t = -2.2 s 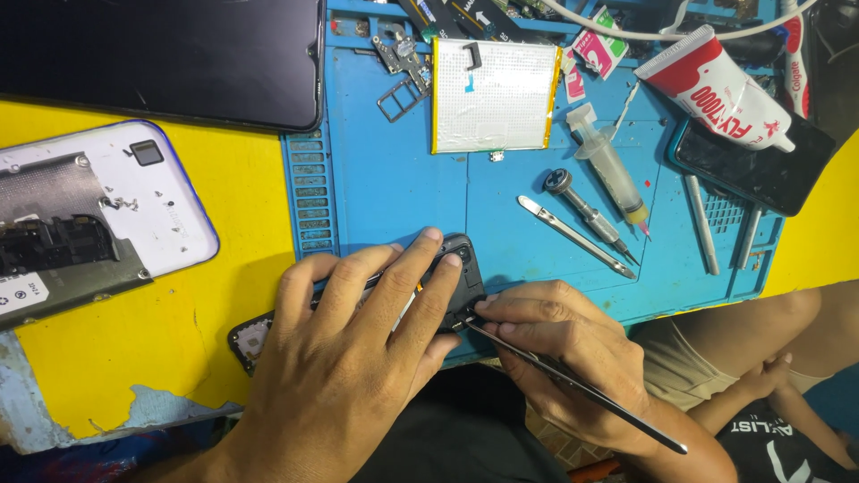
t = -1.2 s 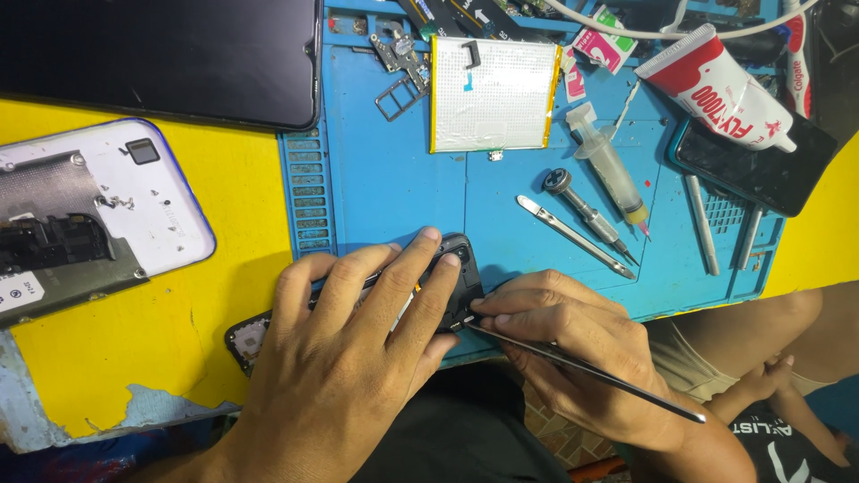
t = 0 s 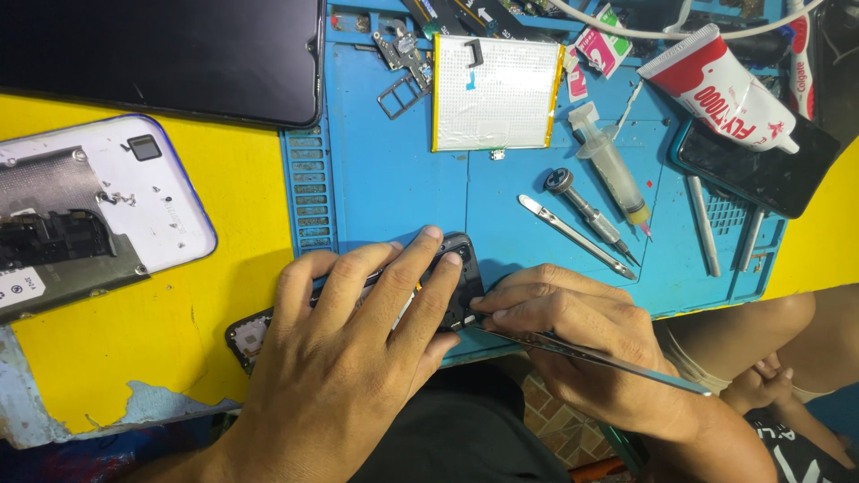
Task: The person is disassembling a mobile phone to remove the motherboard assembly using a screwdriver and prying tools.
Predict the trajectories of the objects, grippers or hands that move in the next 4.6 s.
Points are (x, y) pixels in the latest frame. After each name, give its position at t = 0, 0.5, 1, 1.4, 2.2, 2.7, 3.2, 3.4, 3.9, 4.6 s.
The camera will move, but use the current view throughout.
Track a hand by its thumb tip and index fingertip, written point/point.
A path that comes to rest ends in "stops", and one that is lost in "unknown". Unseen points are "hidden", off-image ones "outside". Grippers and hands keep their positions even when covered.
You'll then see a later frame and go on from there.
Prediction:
opened Tecno phone: (354, 305) (360, 308) (361, 317) (373, 329) (383, 340) (394, 312) (449, 356) (467, 361) (455, 363) (445, 367)
perforated metal tweezers: (591, 357) (641, 336) (686, 338) (688, 335) (658, 199) (662, 149) stops
flat metal pry tool: (577, 236) (577, 236) (577, 236) (577, 236) (577, 236) (577, 236) (600, 224) (646, 261) (794, 348) (761, 366)
black motherboard cover: (459, 276) (463, 277) (457, 279) (458, 304) (471, 303) (467, 290) (533, 335) hidden hidden hidden
left hand: (447, 332)/(451, 261) (452, 325)/(467, 297) (483, 364)/(485, 336) (507, 423)/(480, 393) (196, 254)/(204, 265) (409, 352)/(372, 258) (460, 352)/(445, 360) (450, 356)/(474, 335) (526, 369)/(503, 327) (535, 365)/(501, 334)
right hand: (509, 325)/(499, 327) (537, 330)/(525, 323) (574, 314)/(594, 306) (577, 302)/(602, 298) (663, 224)/(660, 197) (611, 285)/(610, 257) (629, 252)/(648, 251) (636, 281)/(650, 262) (683, 354)/(704, 341) (654, 366)/(687, 363)

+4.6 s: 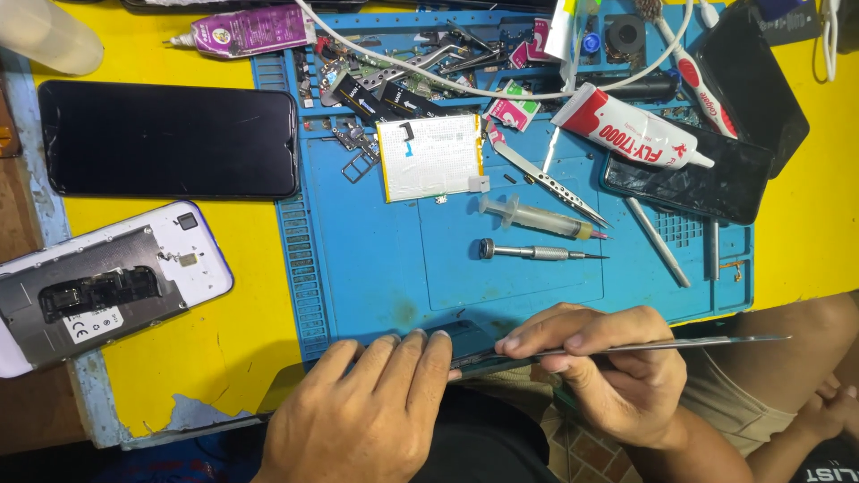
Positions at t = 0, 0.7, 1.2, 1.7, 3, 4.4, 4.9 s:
opened Tecno phone: (383, 365) (378, 366) (374, 362) (385, 329) (412, 352) (374, 339) (373, 341)
flat metal pry tool: (638, 346) (604, 288) (566, 258) (581, 229) (583, 216) (523, 230) (523, 230)
silver precision screwdriver: (540, 252) (540, 252) (540, 252) (540, 252) (540, 252) (505, 334) (526, 327)
black motherboard cover: hidden hidden hidden hidden (448, 292) (438, 316) (436, 316)
left hand: (461, 363)/(437, 340) (460, 364)/(438, 342) (455, 361)/(437, 340) (439, 342)/(436, 304) (421, 330)/(416, 250) (401, 293)/(401, 275) (398, 286)/(401, 275)
right hand: (557, 357)/(574, 348) (535, 330)/(552, 319) (521, 309)/(533, 295) (554, 262)/(556, 241) (580, 238)/(564, 210) (478, 346)/(532, 336) (552, 343)/(561, 304)

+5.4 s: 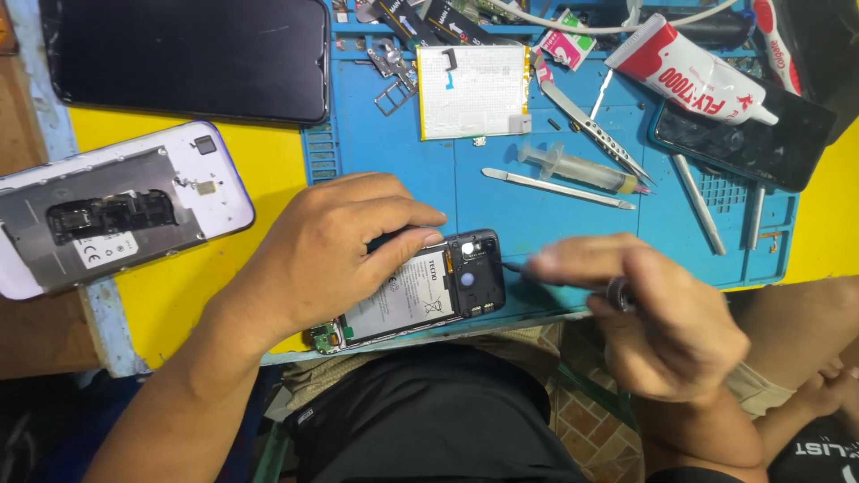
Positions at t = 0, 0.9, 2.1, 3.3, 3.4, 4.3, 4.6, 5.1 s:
opened Tecno phone: (403, 293) (414, 294) (467, 227) (547, 192) (522, 206) (505, 153) (498, 141) (473, 168)
silver precision screwdriver: (577, 280) (581, 282) (613, 219) stops
black motherboard cover: (475, 272) (509, 283) (499, 174) (546, 129) (507, 132) hidden hidden hidden
left hand: (437, 237)/(442, 222) (446, 245)/(443, 224) (454, 224)/(446, 157) (36, 175)/(143, 110) (261, 288)/(300, 146) (555, 251)/outside (530, 221)/outside (516, 222)/(465, 33)
right hand: (595, 298)/(642, 259) (598, 289)/(655, 272) (501, 322)/(487, 232) (550, 274)/(536, 221) (540, 282)/(513, 219) (611, 243)/(671, 64) (589, 209)/(601, 115) (555, 218)/(559, 160)

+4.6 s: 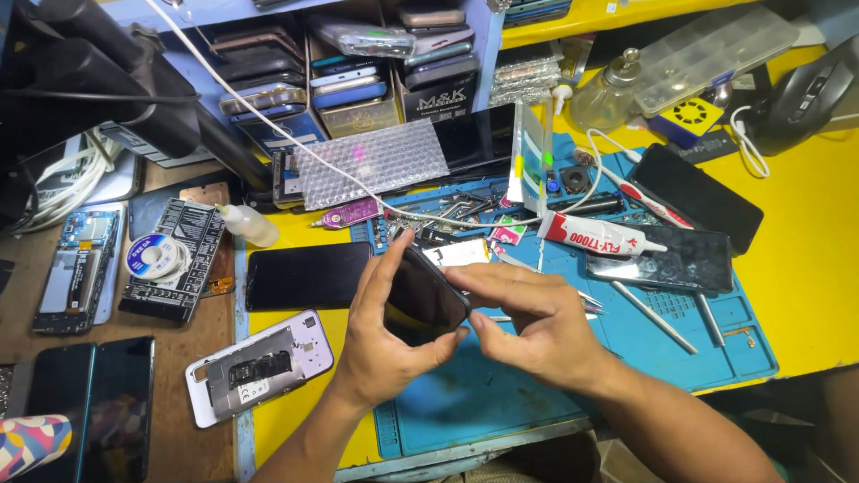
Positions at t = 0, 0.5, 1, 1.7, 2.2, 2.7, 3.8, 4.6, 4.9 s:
opened Tecno phone: (423, 295) (421, 308) (429, 326) (422, 345) (352, 331) outside (388, 288) (384, 291) (395, 299)
silver precision screwdriver: (574, 334) (574, 334) (574, 334) (574, 334) (574, 334) (574, 334) (554, 320) (584, 298) (584, 298)
black motherboard cover: hidden hidden (443, 311) (439, 299) (487, 263) (346, 354) (257, 355) stops
flux syringe: (543, 298) (543, 298) (543, 298) (543, 298) (543, 298) (543, 298) (536, 298) (539, 264) (539, 264)
left hand: (461, 332)/(407, 234) (459, 335)/(405, 257) (474, 332)/(407, 284) (431, 324)/(470, 310) (313, 278)/(407, 251) outside/(214, 392) (324, 237)/(421, 226) (330, 246)/(416, 241) (339, 250)/(441, 257)
right hand: (467, 318)/(453, 279) (466, 327)/(456, 299) (481, 321)/(462, 300) (461, 317)/(456, 297) (503, 272)/(511, 259) (371, 373)/(358, 368) (535, 346)/(532, 318) (482, 393)/(467, 380) (484, 393)/(475, 387)

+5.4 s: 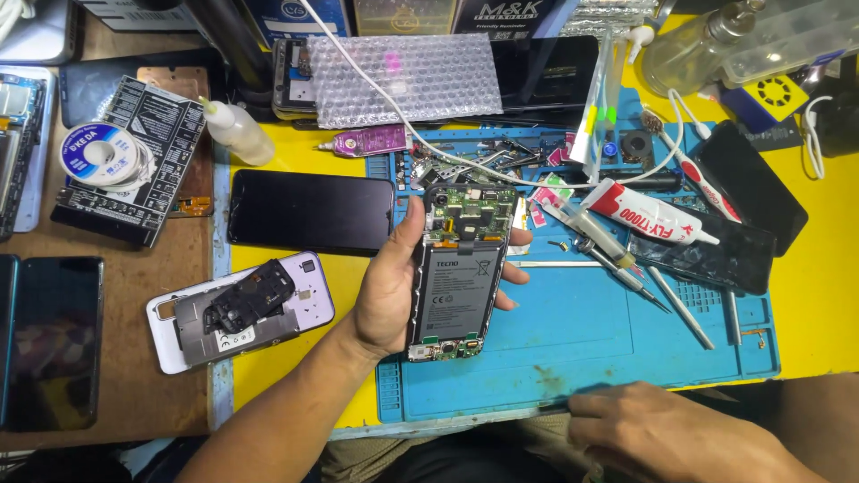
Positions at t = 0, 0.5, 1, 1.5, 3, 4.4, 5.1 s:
opened Tecno phone: (459, 272) (464, 270) (454, 244) (454, 244) (451, 246) (447, 242) (436, 247)
left hand: (413, 202)/(521, 233) (440, 245)/(496, 200) (452, 299)/(443, 171) (456, 308)/(439, 171) (453, 321)/(437, 171) (459, 322)/(423, 171) (378, 240)/(464, 189)
right hand: (577, 452)/(602, 460) (475, 270)/(476, 254) (461, 267)/(468, 271) (460, 268)/(473, 276) (462, 275)/(460, 272) (457, 265)/(460, 268) (499, 261)/(494, 258)

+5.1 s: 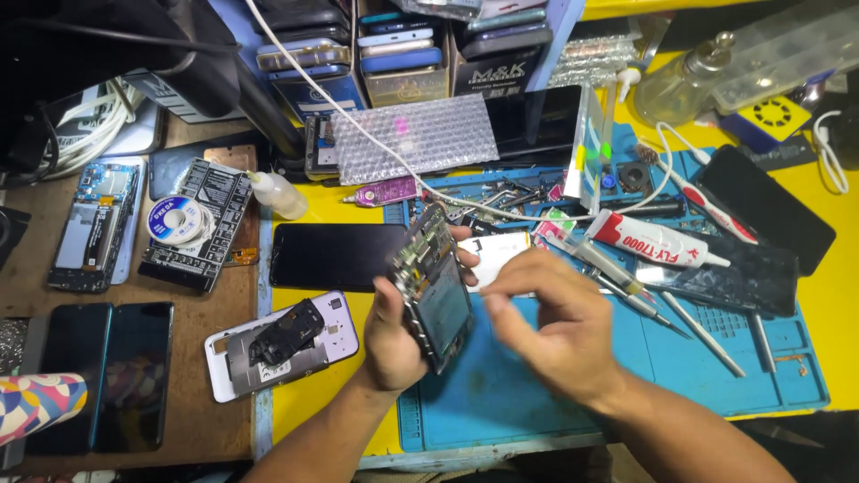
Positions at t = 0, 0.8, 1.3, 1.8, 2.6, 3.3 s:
opened Tecno phone: (432, 288) (438, 324) (438, 281) (443, 272) (444, 258) (435, 281)
left hand: (378, 286)/(458, 237) (481, 246)/(470, 251) (464, 324)/(464, 318) (466, 319)/(462, 317) (468, 314)/(463, 303) (460, 338)/(464, 312)
right hand: (489, 299)/(485, 296) (492, 304)/(461, 266) (493, 300)/(497, 268) (487, 305)/(499, 270) (490, 297)/(520, 280) (495, 310)/(500, 269)

